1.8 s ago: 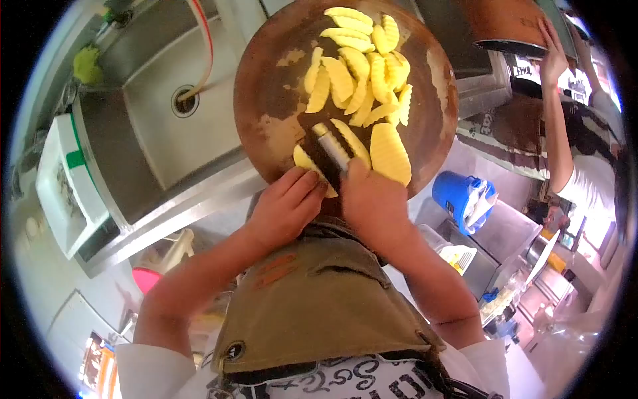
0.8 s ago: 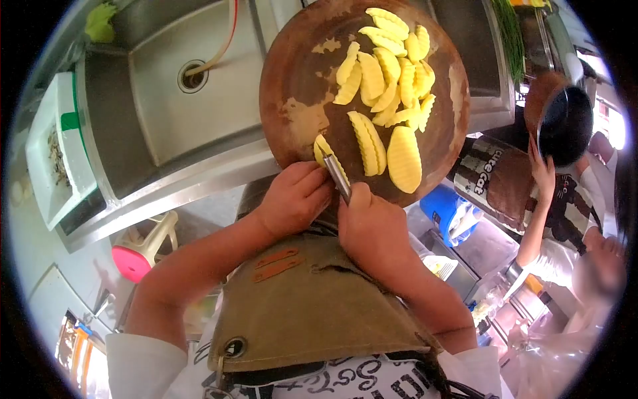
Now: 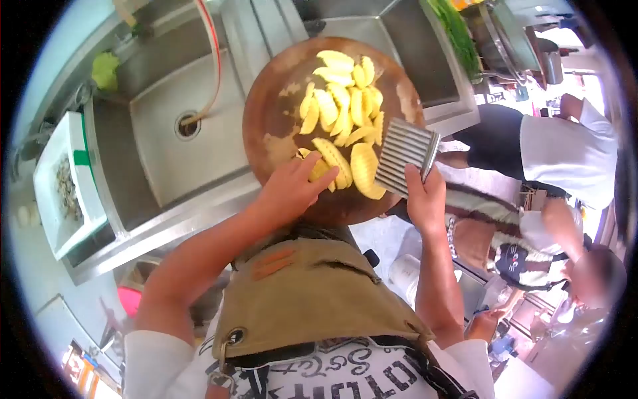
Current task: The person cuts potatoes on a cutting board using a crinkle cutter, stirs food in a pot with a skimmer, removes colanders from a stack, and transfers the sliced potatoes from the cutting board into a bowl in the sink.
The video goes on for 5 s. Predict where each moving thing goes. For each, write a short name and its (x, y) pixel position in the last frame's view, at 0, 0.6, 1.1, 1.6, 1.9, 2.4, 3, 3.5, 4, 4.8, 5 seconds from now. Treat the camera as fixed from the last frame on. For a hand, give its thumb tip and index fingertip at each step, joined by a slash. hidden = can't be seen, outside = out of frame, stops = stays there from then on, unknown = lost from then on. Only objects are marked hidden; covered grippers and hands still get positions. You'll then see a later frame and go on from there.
metal crinkle cutter: (407, 158) (419, 157) (320, 150) (360, 143) (314, 139) (319, 120) (318, 172) (304, 169) (340, 153) (306, 169) (310, 162)
large oval potato slab: (366, 171) (371, 166) (265, 185) (312, 176) (314, 177) (311, 181) (306, 174) (301, 172) (309, 173) (309, 172) (302, 162)
small potato piece: (316, 167) (309, 135) (310, 133) (313, 136) (311, 136) (309, 111) (310, 119) stops
pile of crinkle-cut potato wedges: (343, 98) (343, 98) (343, 98) (347, 95) (358, 94) (345, 89) (339, 101) stops
left hand: (312, 194)/(334, 173) (376, 192)/(385, 177) (259, 172)/(262, 171) (309, 173)/(298, 175) (321, 206)/(326, 186) (315, 208)/(323, 189) (313, 207)/(317, 191) (311, 206)/(316, 192) (309, 200)/(315, 180) (306, 202)/(310, 188) (306, 200)/(312, 181)
right hand: (412, 164)/(409, 159) (427, 163)/(419, 159) (337, 173)/(344, 171) (383, 161)/(384, 159) (342, 155)/(345, 151) (347, 139)/(347, 137) (345, 192)/(349, 187) (335, 187)/(337, 183) (352, 168)/(364, 166) (331, 183)/(335, 180) (326, 176)/(337, 173)

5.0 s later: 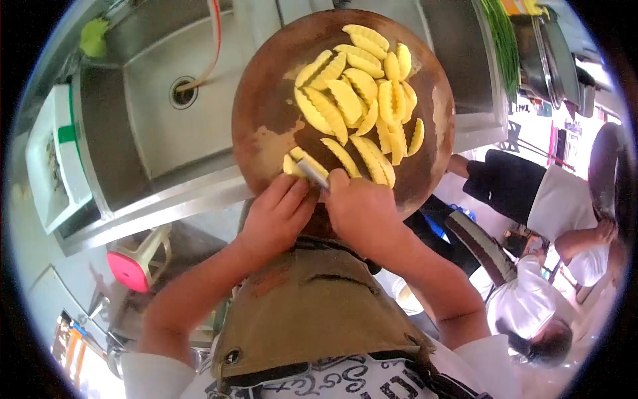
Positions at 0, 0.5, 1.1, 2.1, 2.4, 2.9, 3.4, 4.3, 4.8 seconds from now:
metal crinkle cutter: (312, 173) (308, 189) (342, 163) (362, 309) (359, 322) (351, 366) (342, 370) (333, 365) (331, 363)
large oval potato slab: (303, 166) (293, 182) (297, 182) hidden hidden hidden hidden hidden hidden
left hand: (301, 217)/(311, 196) (290, 223)/(298, 206) (295, 213)/(302, 198) (339, 244)/(344, 238) (358, 278)/(358, 274) (397, 332)/(396, 330) (395, 313)/(396, 311) (343, 372)/(342, 369) (329, 364)/(329, 362)
right hand: (329, 194)/(344, 192) (323, 214)/(337, 209) (349, 181)/(369, 176) (363, 316)/(353, 308) (352, 321)/(343, 323) (351, 366)/(348, 364) (345, 371)/(344, 366) outside outside

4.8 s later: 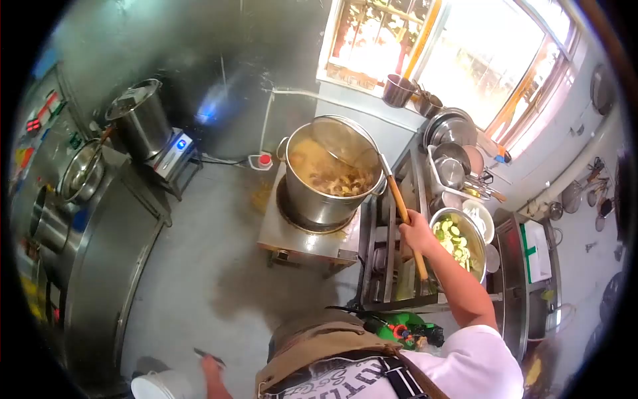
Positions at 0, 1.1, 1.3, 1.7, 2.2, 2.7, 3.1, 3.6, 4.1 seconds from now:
metal crinkle cutter: (208, 356) (209, 236) (210, 232) (203, 246) (200, 241) (201, 234) (197, 246) (197, 236) hidden
mesh skimmer with wooden handle: (359, 152) (342, 164) (353, 144) (340, 143) (350, 154) (338, 169) (341, 162) (348, 148) (341, 158)
left hand: (208, 352)/(213, 355) (210, 235)/(210, 241) (211, 230)/(211, 237) (204, 243)/(204, 251) (201, 240)/(203, 247) (201, 233)/(201, 239) (198, 243)/(200, 249) (198, 235)/(199, 239) (202, 259)/(199, 260)
right hand: (401, 226)/(402, 216) (386, 202)/(385, 200) (392, 189)/(392, 181) (382, 171)/(383, 167) (364, 218)/(369, 197) (340, 227)/(354, 207) (349, 235)/(363, 207) (335, 216)/(337, 217) (331, 232)/(348, 215)

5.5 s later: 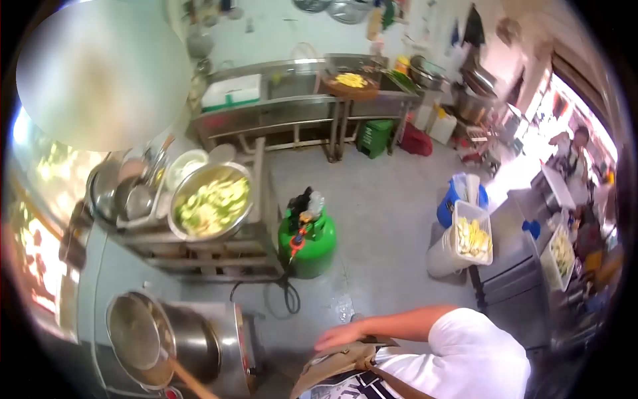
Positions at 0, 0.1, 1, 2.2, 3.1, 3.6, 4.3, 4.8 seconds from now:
metal crinkle cutter: hidden hidden (402, 202) (438, 159) (409, 89) (401, 67) (421, 66) (419, 76)
pale green rectangular colander: hidden hidden hidden (433, 66) (433, 66) (432, 64) (444, 63) (455, 69)
left hand: (259, 358)/(265, 359) (275, 341)/(280, 344) (401, 201)/(397, 208) (412, 169)/(411, 175) (408, 89)/(410, 93) (399, 66)/(398, 65) (422, 63)/(422, 66) (420, 72)/(417, 72)
right hand: (317, 351)/(318, 352) (350, 330)/(348, 329) (424, 213)/(428, 209) (440, 162)/(438, 164) (415, 91)/(414, 91) (445, 66)/(445, 72) (460, 68)/(460, 69) (470, 73)/(468, 73)

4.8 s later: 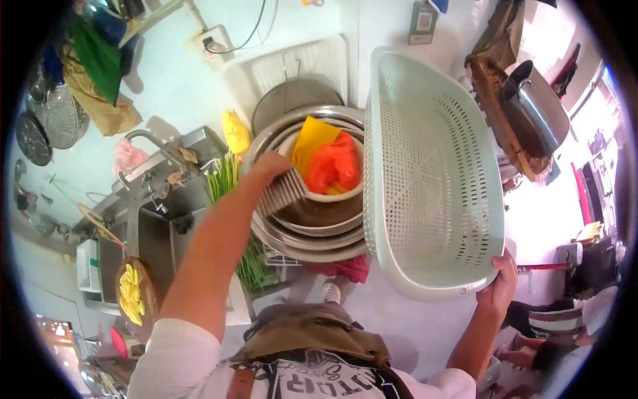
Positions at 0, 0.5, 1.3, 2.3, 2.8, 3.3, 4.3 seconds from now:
metal crinkle cutter: (282, 192) (245, 200) (191, 295) (236, 185) (269, 127) (258, 149) (251, 172)
pale green rectangular colander: (434, 178) (438, 153) (426, 108) (348, 69) (400, 6) (391, 42) (276, 107)
round cream plastic bowl: (321, 170) (301, 134) (181, 251) (187, 260) stops
yellow rubber gloves: (312, 145) (325, 156) (331, 185) stops
orange-red rubber gloves: (334, 166) (298, 173) (298, 181) stops
round dark mesh strainers: (295, 106) (295, 106) (295, 106) (295, 106) (295, 106) (298, 108) (294, 137)
left hand: (286, 170)/(281, 169) (272, 158)/(267, 153) (174, 283)/(175, 281) (176, 256)/(184, 250) (268, 99)/(260, 94) (259, 124)/(259, 123) (252, 136)/(254, 130)
right hand: (499, 257)/(492, 234) (500, 245)/(489, 223) (483, 208)/(485, 194) (352, 140)/(360, 127) (416, 69)/(425, 63) (391, 76)/(398, 70) (328, 91)/(333, 84)

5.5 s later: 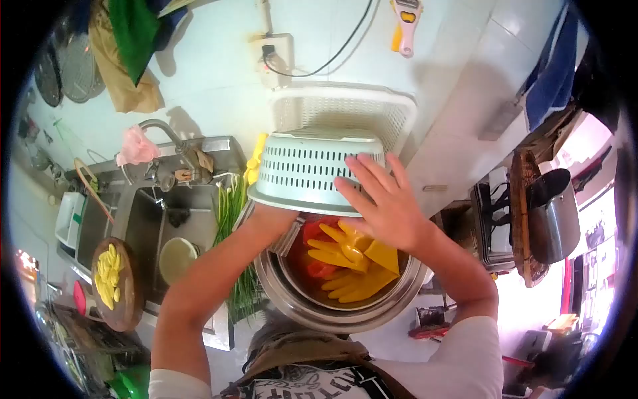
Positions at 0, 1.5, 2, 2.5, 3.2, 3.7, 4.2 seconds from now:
metal crinkle cutter: (286, 237) (218, 290) (161, 326) (126, 325) (168, 254) (184, 261) (198, 258)
pale green rectangular colander: (317, 172) (343, 124) (343, 124) (343, 124) hidden hidden hidden
left hand: (307, 186)/(308, 172) (207, 254)/(211, 256) (139, 305)/(147, 306) (107, 317)/(114, 317) (112, 263)/(109, 260) (124, 256)/(115, 241) (123, 255)/(113, 241)
right hand: (353, 211)/(345, 183) (441, 280)/(445, 274) (244, 321)/(241, 315) (122, 336)/(111, 317) (170, 255)/(174, 251) (185, 260)/(188, 261) (199, 261)/(205, 257)

